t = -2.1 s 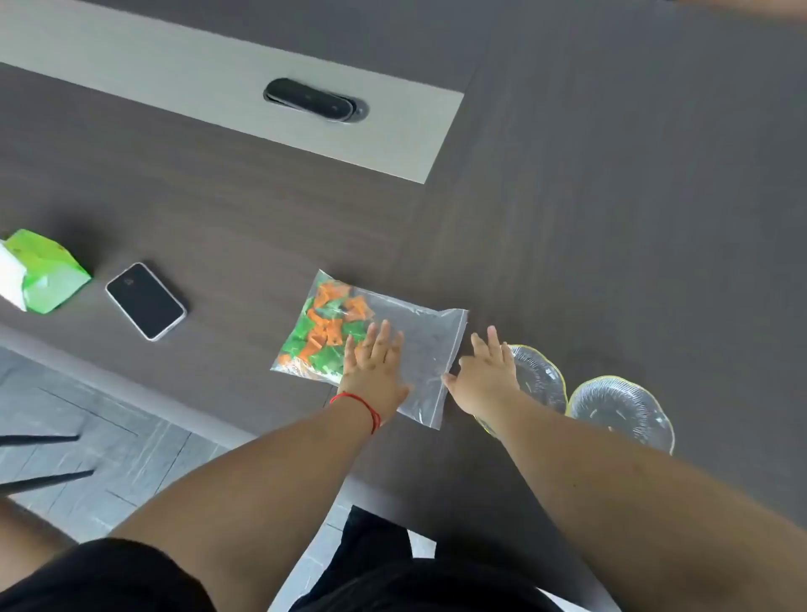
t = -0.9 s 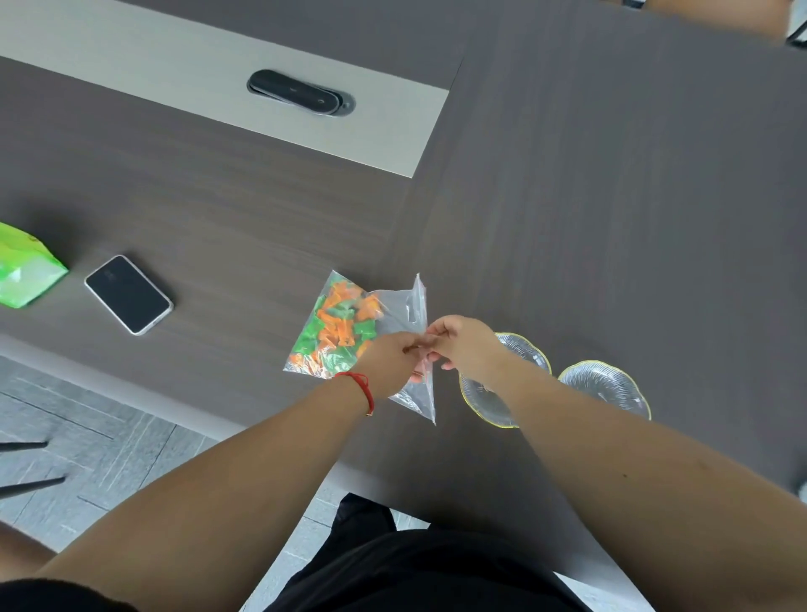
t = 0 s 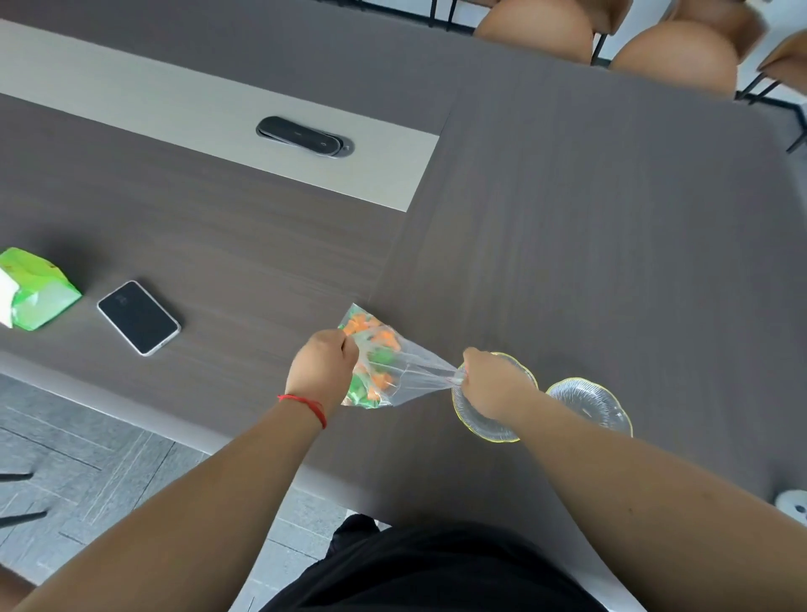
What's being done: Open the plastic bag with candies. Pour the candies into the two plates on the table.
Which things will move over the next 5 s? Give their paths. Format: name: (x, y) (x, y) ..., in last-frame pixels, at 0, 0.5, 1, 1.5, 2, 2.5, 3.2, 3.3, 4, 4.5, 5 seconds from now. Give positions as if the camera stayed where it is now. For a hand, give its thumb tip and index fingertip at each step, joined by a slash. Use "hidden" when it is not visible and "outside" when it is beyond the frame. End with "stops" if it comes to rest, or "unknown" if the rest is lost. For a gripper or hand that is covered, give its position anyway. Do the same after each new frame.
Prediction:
clear plastic zip bag: (388, 363) (381, 336) (430, 341) (456, 360) (459, 360) (455, 353) (451, 346) (453, 346) (460, 349) (442, 341) (439, 337)
left hand: (342, 341)/(334, 359) (405, 330)/(404, 295) (376, 401)/(373, 397) (360, 317)/(363, 325) (385, 294)/(391, 302) (377, 285)/(383, 293) (373, 284)/(384, 286) (374, 283)/(386, 287) (391, 282)/(401, 285) (360, 274)/(369, 278) (351, 268)/(360, 271)
right hand: (477, 378)/(476, 380) (409, 330)/(410, 350) (463, 254)/(449, 285) (564, 354)/(552, 361) (553, 389)/(545, 392) (552, 386)/(542, 386) (546, 377)/(542, 374) (547, 377)/(543, 374) (553, 378)/(544, 376) (545, 367)/(537, 366) (554, 360)/(546, 362)

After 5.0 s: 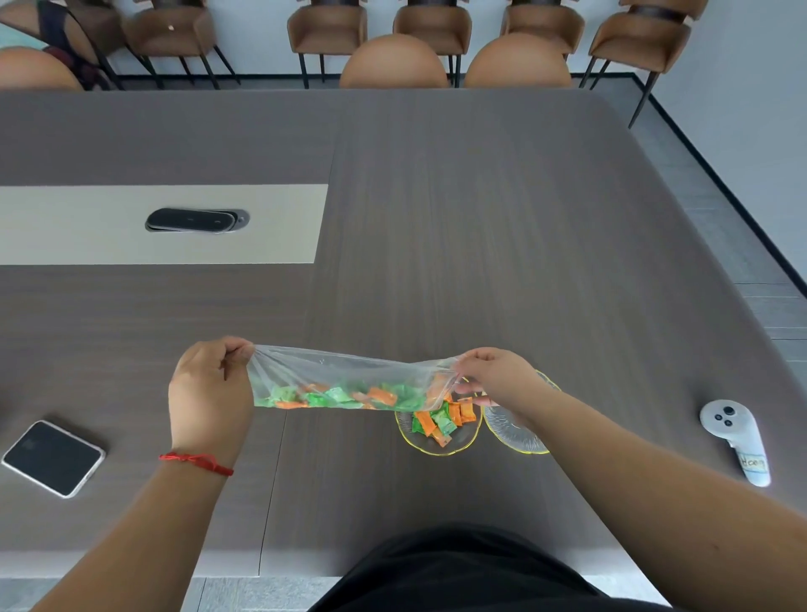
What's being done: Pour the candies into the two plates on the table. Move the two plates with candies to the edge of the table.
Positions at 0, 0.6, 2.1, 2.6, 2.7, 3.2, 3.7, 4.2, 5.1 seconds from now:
clear plastic zip bag: (353, 380) (462, 371) (488, 361) (490, 356) (491, 353) (504, 349) (501, 345) (484, 331) (458, 314)
left hand: (238, 348)/(250, 347) (393, 316)/(403, 320) (515, 279)/(512, 288) (541, 269)/(535, 279) (552, 266)/(544, 276) (579, 263)/(566, 276) (584, 254)/(570, 267) (514, 239)/(511, 248) (418, 335)/(421, 326)
right hand: (459, 366)/(453, 370) (585, 381)/(580, 381) (603, 405)/(595, 407) (602, 406)/(594, 412) (605, 406)/(597, 411) (629, 406)/(623, 410) (636, 400)/(627, 405) (636, 354)/(645, 356) (554, 347)/(554, 341)

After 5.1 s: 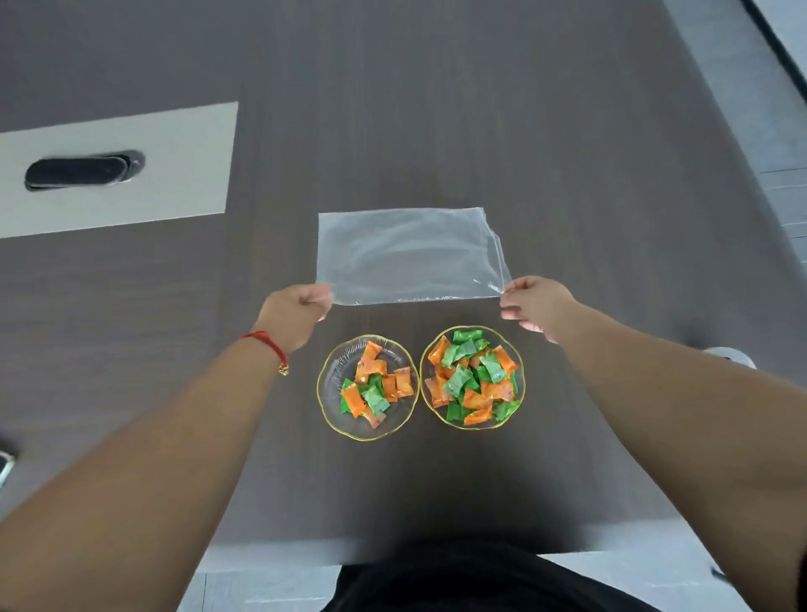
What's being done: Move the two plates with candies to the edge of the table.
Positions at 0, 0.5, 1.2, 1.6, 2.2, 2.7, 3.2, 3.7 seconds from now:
clear plastic zip bag: (410, 257) (412, 276) (412, 276) (412, 276) (412, 276) (412, 276) hidden hidden
gold-rimmed glass plate: (367, 387) (367, 387) (334, 384) (213, 340) (88, 196) (134, 156) (155, 154) (152, 153)
gold-rimmed glass plate: (472, 377) (472, 377) (452, 370) (368, 316) (212, 192) (221, 154) (245, 151) (248, 156)
left hand: (327, 305)/(334, 291) (310, 362)/(311, 364) (292, 390)/(299, 401) (175, 364)/(184, 365) (66, 230)/(83, 231) (117, 186)/(122, 182) (137, 180)/(141, 174) (133, 174)/(140, 171)
right hand: (507, 300)/(505, 294) (509, 334)/(522, 342) (500, 350)/(494, 363) (418, 295)/(410, 308) (253, 173)/(242, 186) (254, 145)/(242, 155) (273, 149)/(266, 156) (274, 146)/(272, 154)

